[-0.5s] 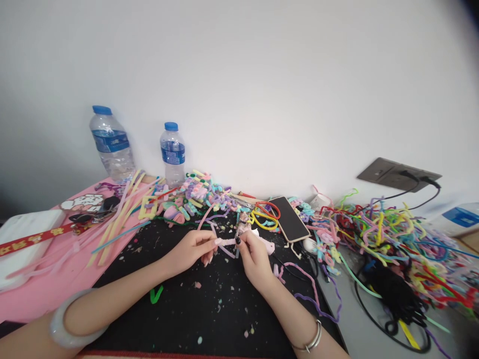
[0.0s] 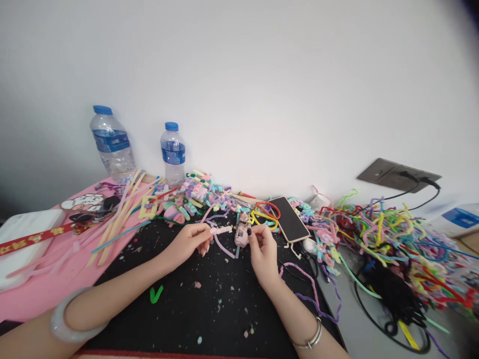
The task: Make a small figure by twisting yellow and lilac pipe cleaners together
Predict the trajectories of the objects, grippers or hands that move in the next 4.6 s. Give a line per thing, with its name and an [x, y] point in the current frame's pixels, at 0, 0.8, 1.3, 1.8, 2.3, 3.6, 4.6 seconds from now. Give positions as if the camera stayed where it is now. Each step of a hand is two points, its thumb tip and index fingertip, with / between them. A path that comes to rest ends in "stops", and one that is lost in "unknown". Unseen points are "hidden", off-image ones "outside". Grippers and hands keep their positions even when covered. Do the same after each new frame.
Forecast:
short pale pink pipe cleaner piece: [221, 230] [215, 219] [225, 243] [213, 224] [214, 219] [214, 234] [214, 242]
lilac pipe cleaner: [222, 248] [222, 248] [222, 248] [222, 248] [222, 248] [217, 244] [220, 267]
left hand: [216, 231]/[210, 243] [207, 218]/[206, 232] [220, 239]/[216, 252] [211, 225]/[209, 234] [207, 218]/[212, 220] [219, 232]/[216, 244] [220, 265]/[207, 279]
right hand: [251, 232]/[251, 236] [233, 247]/[228, 246] [237, 243]/[235, 252] [238, 241]/[236, 247] [236, 246]/[231, 245] [231, 249]/[227, 250] [220, 260]/[226, 256]

